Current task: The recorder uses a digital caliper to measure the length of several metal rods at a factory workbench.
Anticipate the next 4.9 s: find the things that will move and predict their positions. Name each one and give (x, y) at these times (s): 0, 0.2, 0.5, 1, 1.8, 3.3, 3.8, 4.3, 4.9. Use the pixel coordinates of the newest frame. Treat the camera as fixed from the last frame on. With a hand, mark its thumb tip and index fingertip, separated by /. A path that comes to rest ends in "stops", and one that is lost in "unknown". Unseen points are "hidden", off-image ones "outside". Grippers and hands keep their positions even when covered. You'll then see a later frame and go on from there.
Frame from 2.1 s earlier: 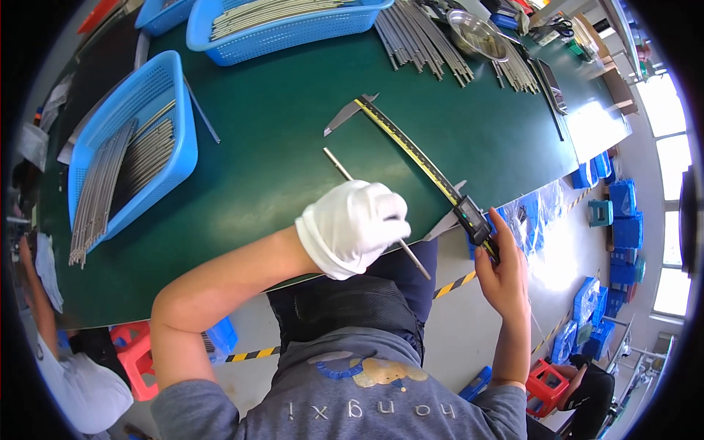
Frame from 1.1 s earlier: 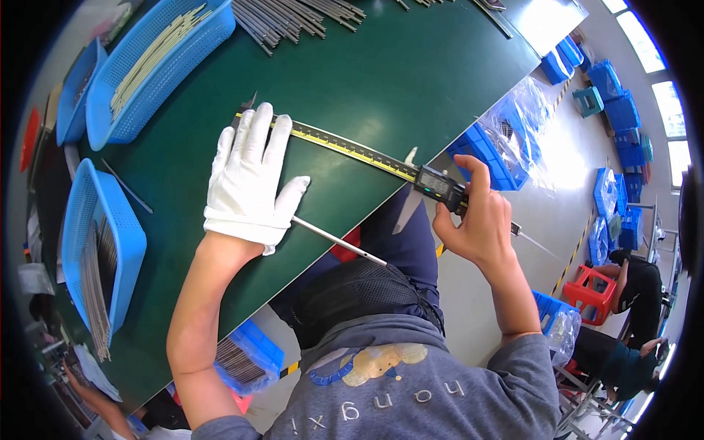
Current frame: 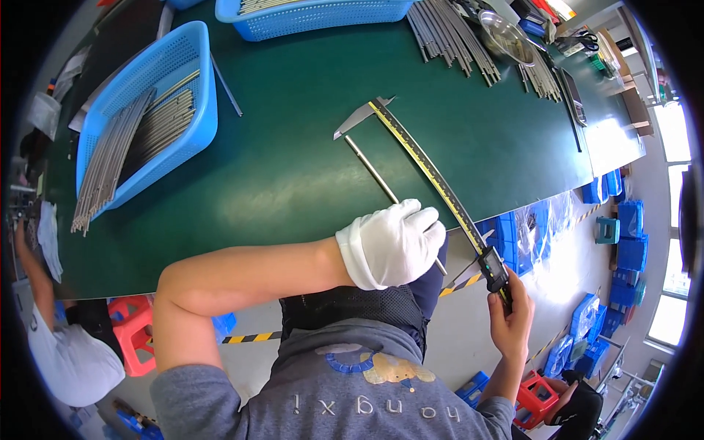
digital caliper: (451, 199) (449, 199) (448, 201) (434, 202) (429, 213) (424, 211) (433, 200) (441, 190) (445, 176)
thin metal rod: (398, 205) (397, 204) (395, 205) (383, 201) (382, 202) (378, 201) (394, 205) outside hidden
left hand: (423, 243)/(426, 237) (420, 247)/(426, 236) (423, 249)/(419, 240) (393, 243)/(416, 234) (386, 238)/(413, 231) (389, 238)/(417, 229) (404, 257)/(425, 248) outside (147, 116)/(147, 109)
right hand: (492, 296)/(505, 266) (491, 296)/(504, 266) (489, 297)/(502, 269) (477, 295)/(492, 283) (457, 291)/(478, 295) (453, 289)/(475, 279) (461, 285)/(478, 275) (474, 279)/(486, 268) (486, 262)/(498, 251)

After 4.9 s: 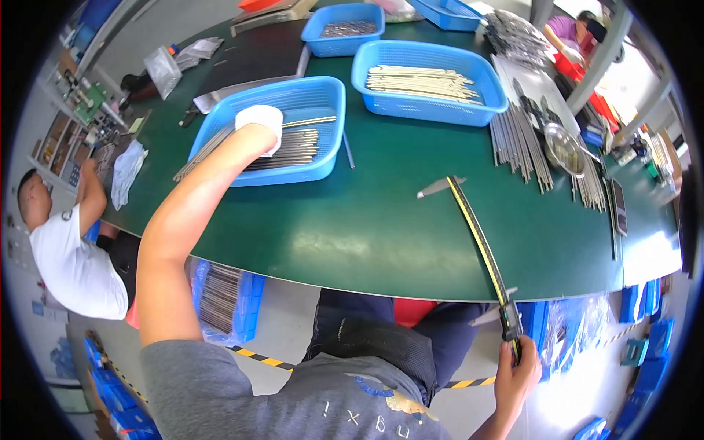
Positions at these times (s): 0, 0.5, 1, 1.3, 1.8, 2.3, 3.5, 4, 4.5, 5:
digital caliper: (489, 264) (487, 267) (484, 270) (484, 270) (486, 272) (479, 269) (468, 277) stops
thin metal rod: hidden (423, 223) (444, 255) (443, 256) (444, 257) (440, 257) (434, 254) (430, 258) stops
left hand: (267, 132)/(267, 127) (384, 208)/(405, 204) (435, 270)/(449, 268) (433, 270)/(452, 270) (430, 274)/(451, 273) (425, 259)/(448, 265) (417, 303)/(452, 289) (425, 302)/(450, 297) (439, 318)/(457, 310) (438, 309)/(455, 301)
right hand: (505, 344)/(518, 338) (498, 343)/(514, 336) (495, 349)/(513, 340) (494, 352)/(510, 342) (497, 357)/(513, 345) (492, 356)/(509, 344) (469, 355)/(493, 345) (471, 354)/(491, 349) (479, 367)/(497, 360) (479, 365)/(496, 359)

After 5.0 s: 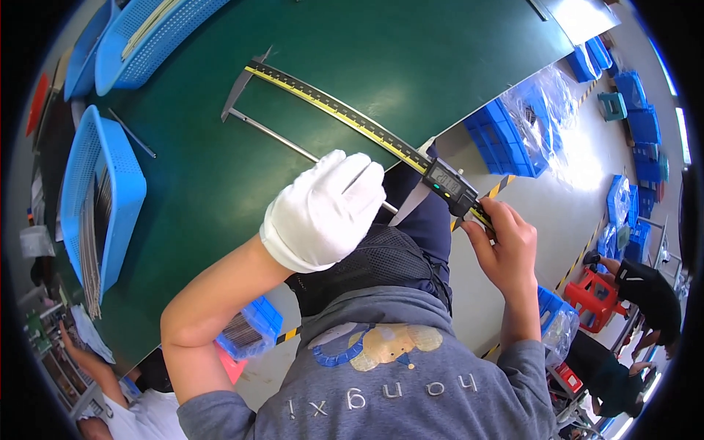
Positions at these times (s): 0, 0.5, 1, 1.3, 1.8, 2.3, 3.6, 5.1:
digital caliper: (383, 137) (378, 148) (375, 149) (381, 130) (388, 118) (394, 114) (392, 124) (378, 138)
thin metal rod: (313, 159) (307, 162) (303, 162) (285, 138) (191, 1) hidden hidden hidden
thin metal rod: hidden hidden hidden hidden hidden hidden (325, 154) (312, 176)
left hand: (365, 203)/(375, 183) (343, 201)/(371, 178) (344, 202)/(368, 185) (344, 166)/(380, 128) outside (101, 192)/(100, 186) (345, 192)/(363, 177) (352, 209)/(372, 194)
right hand: (465, 223)/(480, 205) (448, 230)/(468, 206) (446, 229)/(466, 202) (460, 216)/(477, 201) (473, 200)/(481, 182) (476, 192)/(487, 176) (475, 208)/(488, 188) (461, 216)/(475, 198)

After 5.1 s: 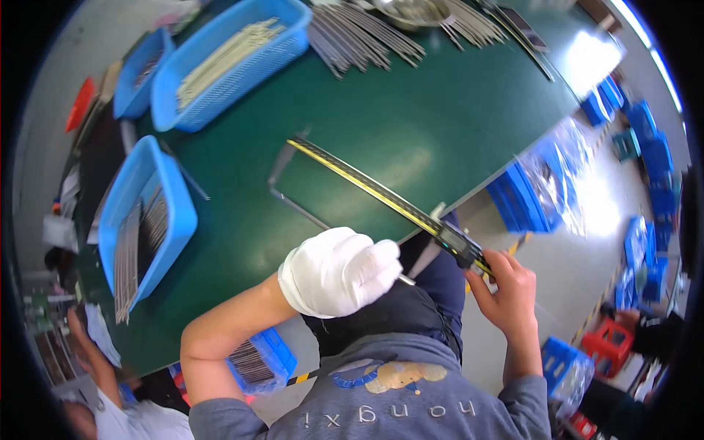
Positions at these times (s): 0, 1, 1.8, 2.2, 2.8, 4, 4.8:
digital caliper: (398, 205) (405, 177) (410, 192) (412, 191) (415, 196) (398, 200) (400, 208)
thin metal rod: hidden hidden (358, 224) (356, 219) (355, 220) (340, 223) (340, 227)
left hand: (372, 266)/(389, 255) (144, 211)/(141, 204) (377, 256)/(391, 239) (374, 258)/(387, 241) (375, 257)/(384, 243) (350, 247)/(364, 233) (346, 246)/(364, 233)
right hand: (468, 274)/(481, 258) (485, 249)/(494, 233) (480, 264)/(493, 244) (481, 264)/(494, 244) (482, 268)/(495, 248) (476, 275)/(483, 253) (468, 277)/(482, 261)

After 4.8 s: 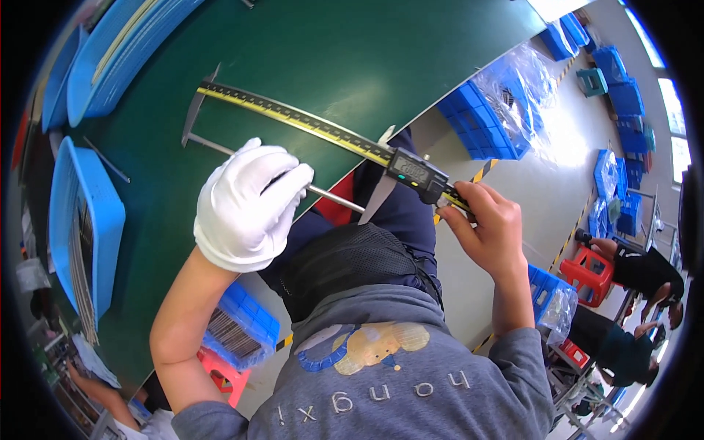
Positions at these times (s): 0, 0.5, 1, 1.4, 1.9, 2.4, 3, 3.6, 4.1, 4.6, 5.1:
digital caliper: (348, 140) (345, 145) (348, 139) (332, 145) (329, 139) (334, 141) (343, 128) (348, 121) (350, 123) (346, 138) (341, 146)
thin metal rod: hidden hidden hidden hidden hidden (50, 207) (295, 177) (286, 167) (282, 168) (272, 179) (267, 181)
left hand: (288, 195)/(304, 175) (302, 215)/(320, 183) (313, 209)/(334, 190) (161, 6)/(161, 12) (84, 208)/(73, 202) (54, 210)/(54, 209) (306, 204)/(321, 186) (301, 198)/(312, 179) (291, 196)/(304, 179) (274, 198)/(293, 180) (275, 197)/(289, 181)
right hand: (439, 211)/(454, 191) (430, 219)/(448, 190) (435, 211)/(456, 194) (417, 208)/(436, 191) (417, 202)/(432, 181) (418, 201)/(433, 182) (438, 199)/(450, 173) (448, 197)/(460, 172) (449, 201)/(460, 174) (444, 212)/(452, 184) (433, 212)/(449, 192)

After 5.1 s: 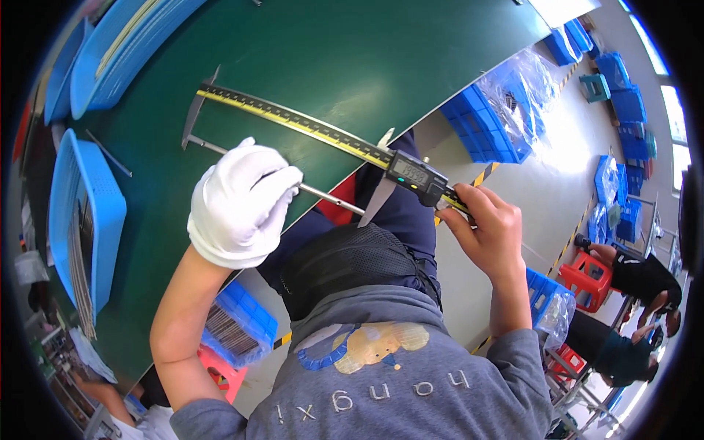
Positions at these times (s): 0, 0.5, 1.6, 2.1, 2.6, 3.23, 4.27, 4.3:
digital caliper: (349, 143) (344, 144) (355, 107) (365, 114) (368, 120) (355, 125) (345, 142) (347, 144)
thin metal rod: hidden hidden hidden hidden (297, 162) (285, 163) (276, 176) (277, 175)
left hand: (283, 191)/(297, 175) (331, 212)/(343, 197) (84, 195)/(81, 192) (75, 155)/(75, 142) (336, 200)/(341, 184) (307, 196)/(329, 172) (297, 200)/(314, 175) (297, 202)/(315, 176)
right hand: (439, 212)/(455, 192) (433, 214)/(451, 190) (460, 179)/(473, 159) (460, 188)/(471, 167) (456, 192)/(471, 169) (456, 199)/(466, 175) (442, 207)/(455, 186) (440, 208)/(454, 186)

